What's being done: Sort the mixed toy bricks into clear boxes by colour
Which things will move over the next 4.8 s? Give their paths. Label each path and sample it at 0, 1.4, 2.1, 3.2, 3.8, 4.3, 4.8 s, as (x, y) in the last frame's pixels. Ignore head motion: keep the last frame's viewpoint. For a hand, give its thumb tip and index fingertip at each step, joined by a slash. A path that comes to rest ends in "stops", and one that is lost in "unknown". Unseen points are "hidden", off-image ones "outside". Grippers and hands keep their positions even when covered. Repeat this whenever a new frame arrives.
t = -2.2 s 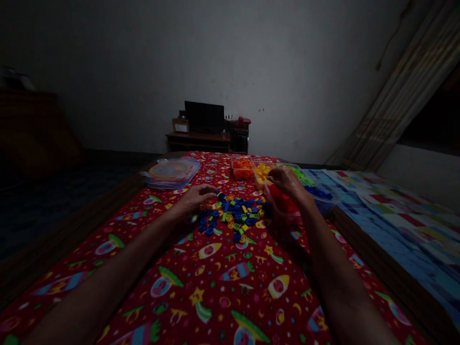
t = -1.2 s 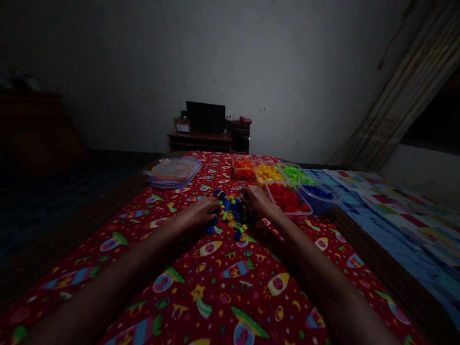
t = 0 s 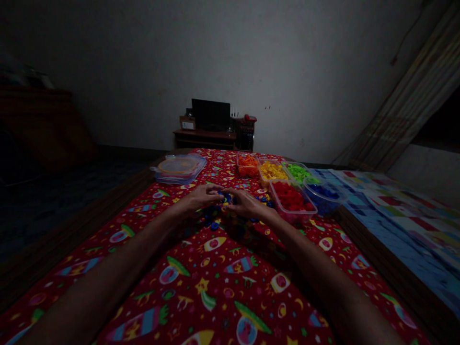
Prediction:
left hand: (224, 200)/(227, 194) (201, 217)/(208, 213) (200, 211)/(204, 208) (211, 222)/(212, 215) (208, 212)/(210, 211) (229, 207)/(232, 200) (221, 188)/(223, 184)
right hand: (225, 206)/(221, 195) (256, 182)/(256, 189) (221, 226)/(212, 219) (229, 212)/(224, 211) (220, 204)/(221, 207) unknown

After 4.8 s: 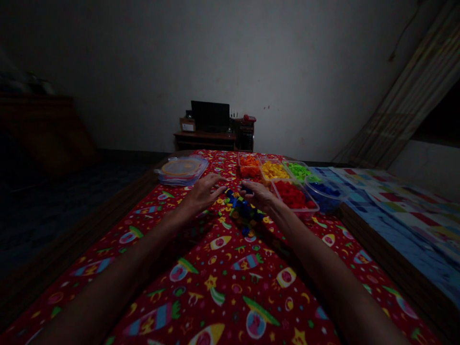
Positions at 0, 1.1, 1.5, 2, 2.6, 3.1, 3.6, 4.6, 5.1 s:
handful of green bricks: hidden hidden hidden hidden hidden hidden (248, 195) (271, 176) hidden
left hand: (226, 188)/(227, 184) (223, 202)/(226, 197) (227, 204)/(230, 201) (231, 203)/(232, 202) (233, 199)/(232, 189) (238, 202)/(239, 195) (219, 209)/(218, 209) (225, 190)/(227, 193) (217, 197)/(221, 198)
right hand: (243, 178)/(247, 182) (243, 195)/(244, 199) (232, 211)/(230, 210) (242, 206)/(240, 208) (238, 198)/(237, 201) (232, 192)/(233, 194) (241, 188)/(244, 190) (263, 170)/(266, 168) (299, 162)/(300, 160)

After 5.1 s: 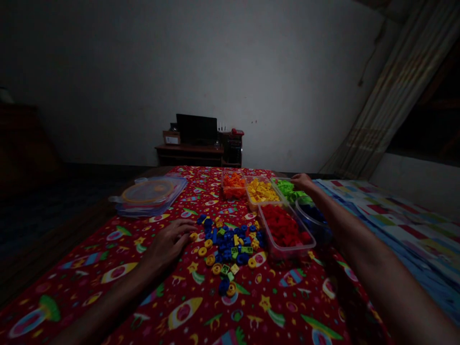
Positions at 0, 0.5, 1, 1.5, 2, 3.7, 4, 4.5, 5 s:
handful of green bricks: hidden hidden hidden hidden hidden (224, 257) (223, 252) (283, 198) hidden
left hand: (191, 234)/(197, 234) (200, 237)/(208, 238) (236, 287)/(244, 281) (210, 248)/(214, 248) (222, 262)/(221, 264) (224, 249)/(225, 248) (215, 233)/(217, 222) (187, 227)/(193, 226) (189, 231)/(193, 232)
right hand: (289, 181)/(290, 179) (283, 178)/(282, 177) (250, 231)/(242, 227) (254, 247)/(250, 242) (247, 245)/(238, 235) (223, 228)/(215, 243) (218, 237)/(218, 239) (272, 190)/(278, 192) unknown

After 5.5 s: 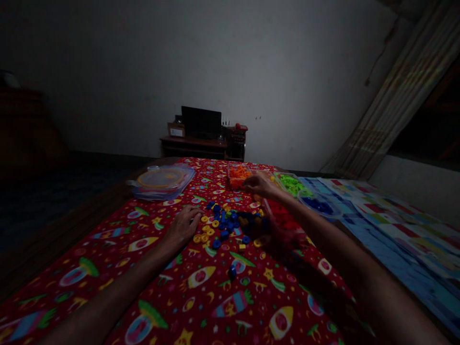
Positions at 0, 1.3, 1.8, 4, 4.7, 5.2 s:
right hand: (249, 189)/(245, 190) (229, 213)/(225, 212) (258, 192)/(260, 195) (250, 217)/(246, 213) (242, 225)/(241, 225) (243, 217)/(240, 215)

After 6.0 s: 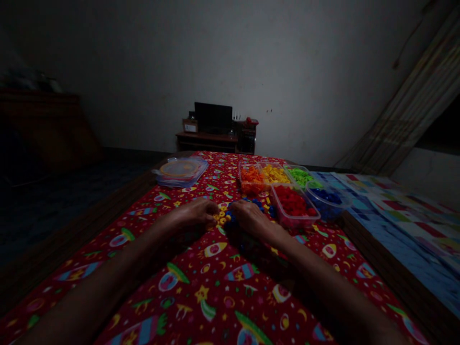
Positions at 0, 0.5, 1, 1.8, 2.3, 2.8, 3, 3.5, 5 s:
handful of yellow bricks: hidden (222, 205) (234, 220) hidden hidden hidden hidden hidden hidden
handful of yellow bricks: hidden hidden hidden (221, 217) (222, 218) (221, 208) (220, 207) (223, 206) (232, 202)
left hand: (212, 221)/(213, 222) (223, 208)/(223, 205) (236, 207)/(239, 195) (206, 230)/(212, 224) (219, 221)/(224, 217) (218, 213)/(217, 212) (217, 211)/(220, 206) (222, 209)/(224, 207) (231, 201)/(233, 199)
right hand: (236, 214)/(231, 215) (231, 209)/(230, 211) (234, 196)/(225, 205) (282, 161)/(284, 165) (273, 160)/(270, 164) (246, 205)/(242, 209) (248, 209)/(243, 212) (240, 204)/(238, 207) (233, 191)/(233, 202)

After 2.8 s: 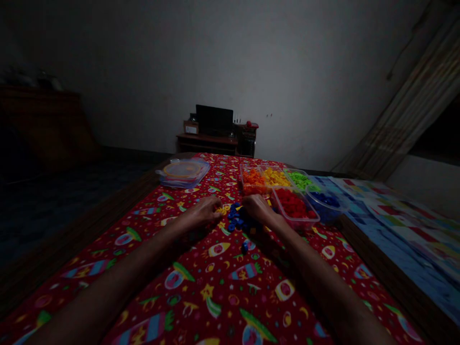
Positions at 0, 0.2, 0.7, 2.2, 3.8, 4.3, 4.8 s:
handful of yellow bricks: (224, 210) (222, 209) (225, 208) (235, 203) hidden hidden hidden
left hand: (220, 214)/(219, 213) (220, 213)/(222, 208) (224, 211)/(226, 209) (234, 203)/(236, 200) (215, 198)/(218, 197) (222, 201)/(228, 200) (248, 235)/(251, 240)
right hand: (248, 207)/(244, 211) (250, 211)/(245, 214) (242, 206)/(240, 209) (236, 193)/(236, 203) unknown

